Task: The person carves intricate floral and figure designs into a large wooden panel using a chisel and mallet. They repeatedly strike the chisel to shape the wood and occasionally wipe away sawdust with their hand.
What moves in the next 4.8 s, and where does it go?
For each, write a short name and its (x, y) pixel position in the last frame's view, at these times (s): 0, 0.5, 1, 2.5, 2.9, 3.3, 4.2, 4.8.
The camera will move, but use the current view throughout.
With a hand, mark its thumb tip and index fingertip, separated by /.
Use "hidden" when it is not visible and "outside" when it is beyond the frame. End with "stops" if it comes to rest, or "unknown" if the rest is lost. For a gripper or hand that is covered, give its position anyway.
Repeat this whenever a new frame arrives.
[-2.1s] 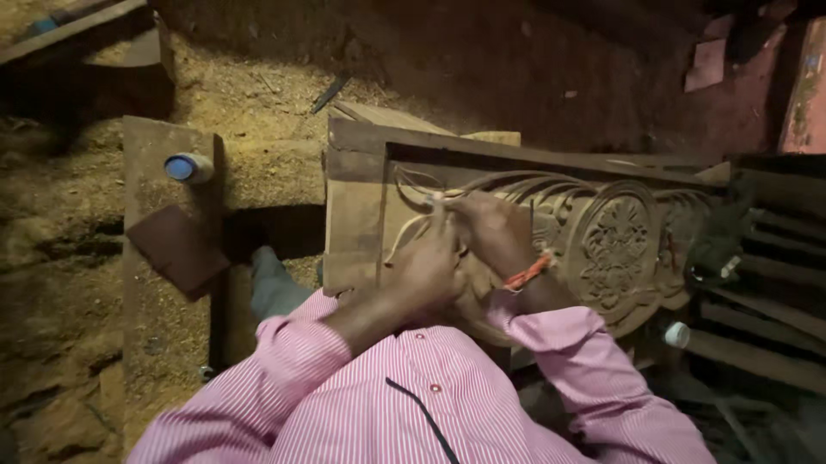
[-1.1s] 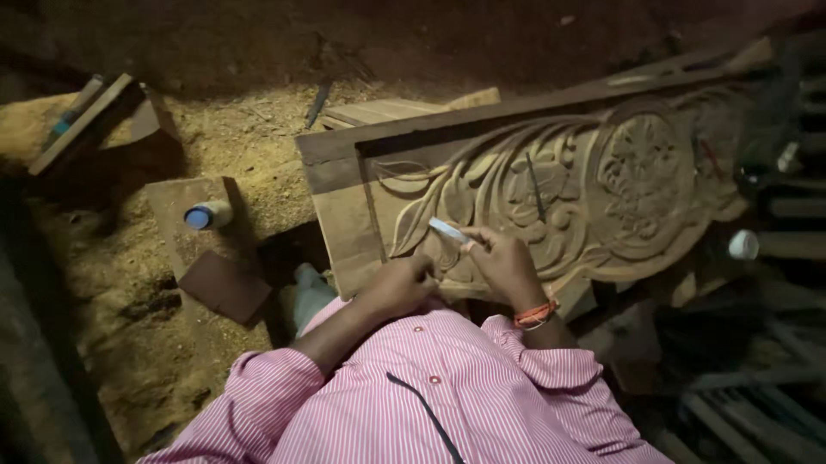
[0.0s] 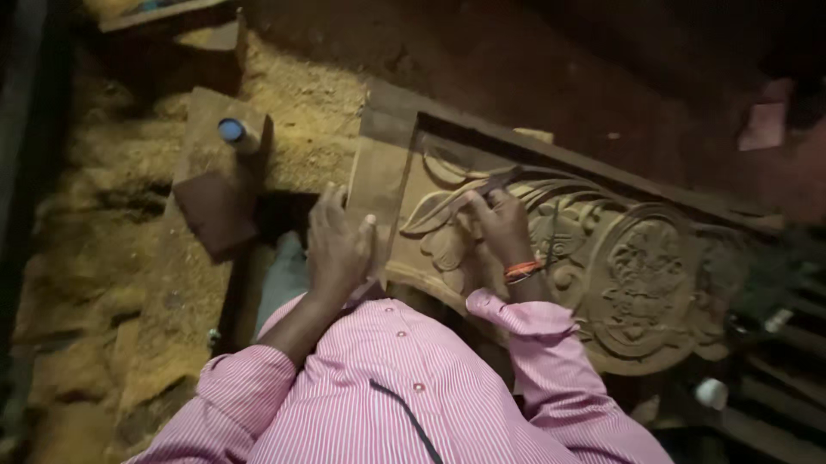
small flat metal chisel blade: (494, 184) hidden hidden (494, 200) (481, 202) (476, 209) (487, 202) (494, 197)
left hand: (370, 217)/(339, 184) (371, 210)/(352, 201) (369, 215)/(348, 190) (378, 220)/(361, 208) (381, 220)/(365, 208) (381, 222)/(368, 212) (364, 214)/(347, 206) (353, 212)/(319, 177)
right hand: (470, 190)/(471, 193) (451, 221)/(452, 214) (429, 227)/(437, 224) (456, 209)/(455, 210) (457, 210)/(457, 208) (451, 213)/(455, 207) (489, 200)/(485, 209) (482, 200)/(476, 203)

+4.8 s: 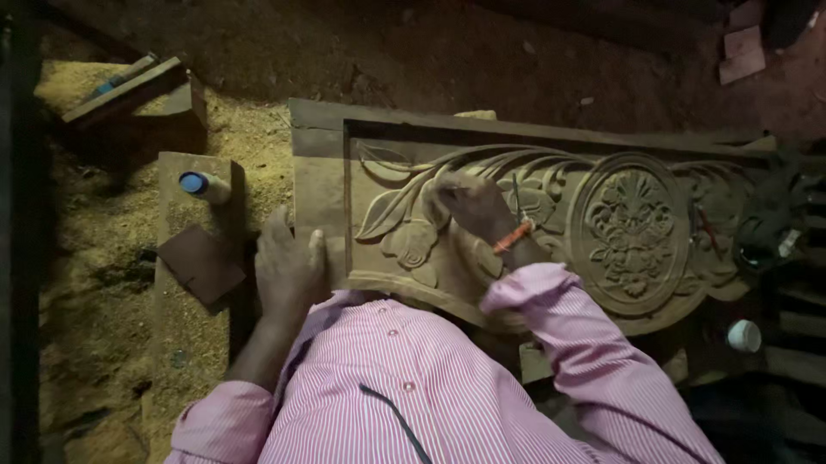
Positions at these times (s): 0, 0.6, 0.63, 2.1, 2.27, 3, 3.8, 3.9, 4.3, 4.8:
small flat metal chisel blade: (452, 191) (455, 212) (455, 217) (455, 249) (445, 251) (450, 248) (396, 265) (397, 265) (402, 267) (408, 270)
left hand: (319, 235)/(280, 210) (368, 246)/(350, 209) (369, 246)/(351, 210) (369, 248)/(351, 216) (368, 250)/(352, 217) (367, 248)/(351, 216) (368, 247)/(351, 216) (367, 248)/(353, 215) (352, 243)/(345, 208) (351, 243)/(345, 207)
right hand: (441, 196)/(436, 201) (459, 195)/(455, 197) (457, 196)/(454, 197) (436, 238)/(429, 237) (435, 235)/(428, 233) (440, 244)/(437, 241) (395, 246)/(394, 246) (394, 245)/(393, 244) (396, 246)/(396, 241) (409, 246)/(400, 240)

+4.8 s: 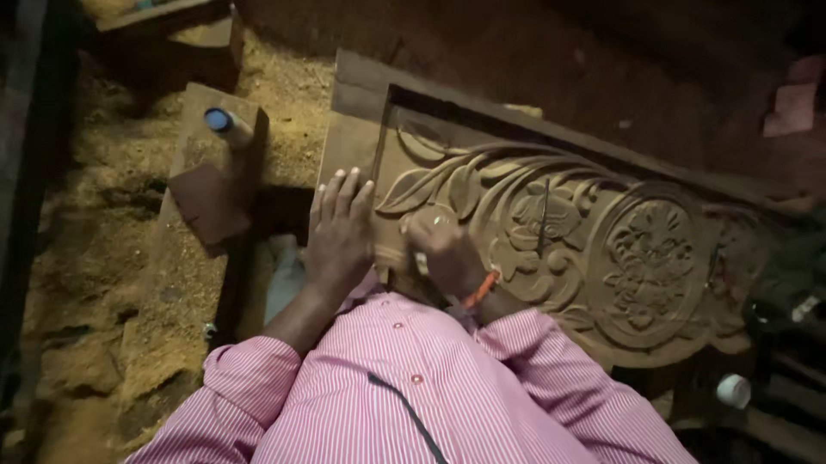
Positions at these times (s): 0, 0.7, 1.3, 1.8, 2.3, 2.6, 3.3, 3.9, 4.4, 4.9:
small flat metal chisel blade: (418, 256) (465, 295) (525, 225) hidden hidden hidden hidden (509, 257) (516, 270) (520, 280)
left hand: (366, 217)/(368, 179) (377, 215)/(375, 185) (380, 211)/(377, 184) stops
right hand: (424, 232)/(416, 225) (455, 285)/(451, 281) (509, 221)/(505, 223) (500, 224)/(502, 222) (500, 209)/(505, 212) (504, 213)/(507, 209) (500, 223)/(502, 224) (496, 241)/(495, 245) (501, 260)/(501, 255) (508, 268)/(502, 262)

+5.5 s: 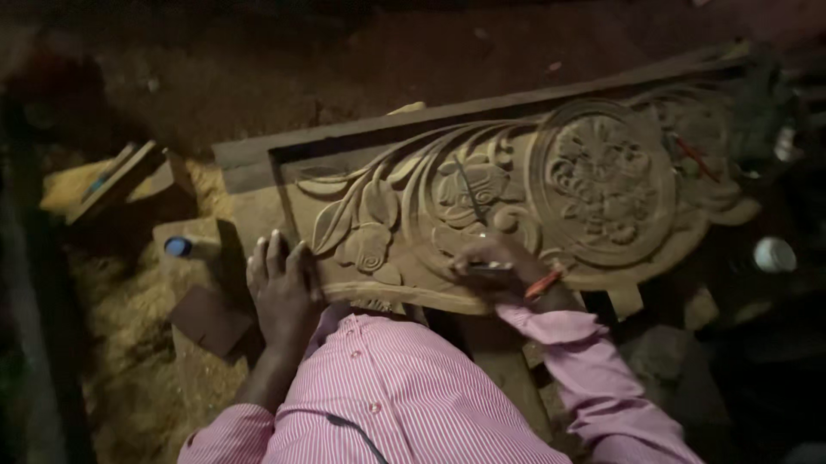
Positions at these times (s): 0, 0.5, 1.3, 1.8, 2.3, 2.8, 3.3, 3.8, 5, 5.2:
small flat metal chisel blade: (485, 266) (503, 293) (666, 286) (609, 294) (546, 303) (478, 313) (450, 172) (435, 144) hidden hidden
left hand: (310, 263)/(299, 243) (313, 281)/(302, 256) outside outside outside (405, 363)/(410, 347) (357, 310)/(355, 272) (336, 286)/(340, 258) (337, 292)/(338, 255) (341, 299)/(340, 256)
right hand: (473, 266)/(466, 246) (489, 296)/(491, 293) (660, 271)/(660, 279) (661, 324)/(693, 302) (666, 329)/(672, 330) (485, 315)/(482, 301) (436, 181)/(432, 180) (417, 160)/(422, 154) (419, 211)/(411, 197) (426, 204)/(422, 191)

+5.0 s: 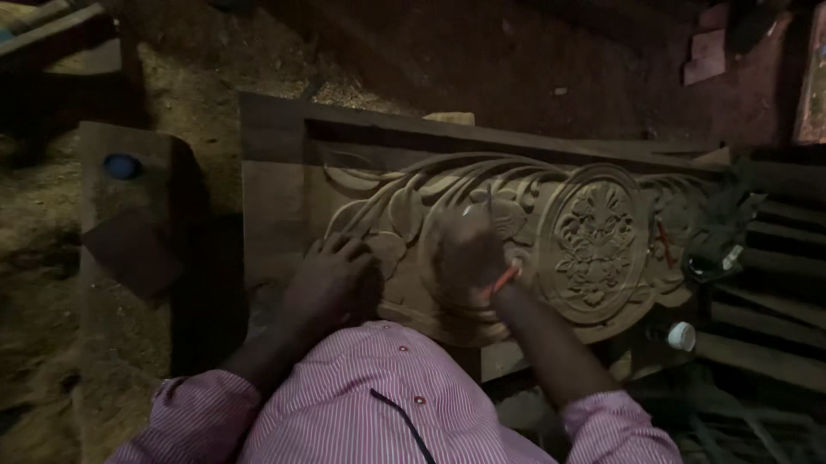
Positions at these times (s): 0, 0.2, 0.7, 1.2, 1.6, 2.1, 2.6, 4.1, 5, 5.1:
small flat metal chisel blade: hidden hidden hidden hidden (437, 221) (436, 246) (434, 270) (452, 331) (470, 385) (469, 384)
left hand: (363, 302)/(374, 264) (363, 308)/(372, 263) (366, 298)/(372, 262) (356, 288)/(365, 266) (355, 291)/(363, 268) (354, 291)/(359, 273) (358, 290)/(360, 272) (361, 286)/(367, 268) (442, 397)/(441, 386) (440, 393)/(441, 383)
right hand: (449, 229)/(446, 213) (453, 222)/(453, 208) (449, 227)/(441, 202) (441, 246)/(433, 225) (434, 257)/(424, 240) (430, 265)/(427, 256) (427, 261)/(425, 252) (442, 315)/(440, 310) (439, 377)/(439, 374) (444, 384)/(441, 377)

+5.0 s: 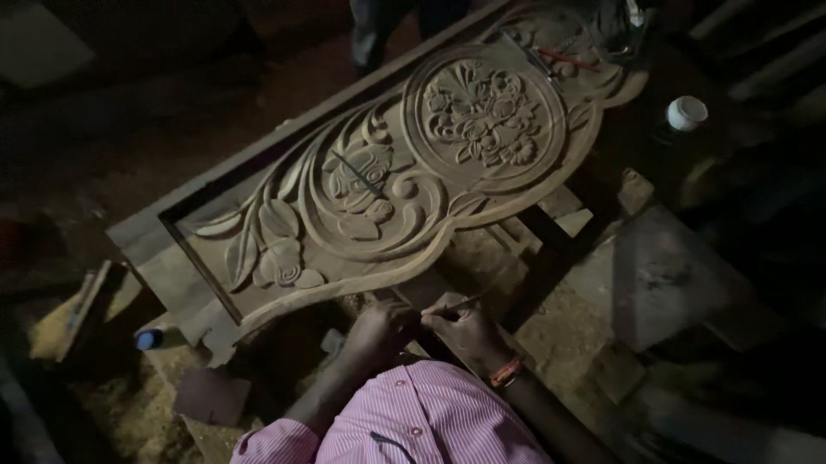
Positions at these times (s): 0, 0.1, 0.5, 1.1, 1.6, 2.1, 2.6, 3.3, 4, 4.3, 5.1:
small flat metal chisel blade: (452, 307) (448, 306) (434, 306) (437, 307) (440, 308) (451, 286) (490, 215) (486, 216) (484, 215) hidden hidden
left hand: (420, 330)/(416, 323) (416, 327)/(414, 321) (401, 321)/(399, 316) (407, 332)/(410, 318) (407, 327)/(411, 318) (429, 305)/(433, 290) (488, 250)/(478, 200) (492, 244)/(469, 199) (488, 249)/(470, 205) (484, 256)/(466, 201) (486, 278)/(472, 224)
right hand: (427, 319)/(429, 317) (429, 321)/(427, 317) (519, 326)/(519, 305) (538, 317)/(536, 299) (539, 325)/(536, 309) (475, 305)/(468, 294) (495, 208)/(489, 205) (489, 203)/(490, 208) (480, 211)/(479, 212) (486, 221)/(486, 223) (483, 233)/(480, 230)

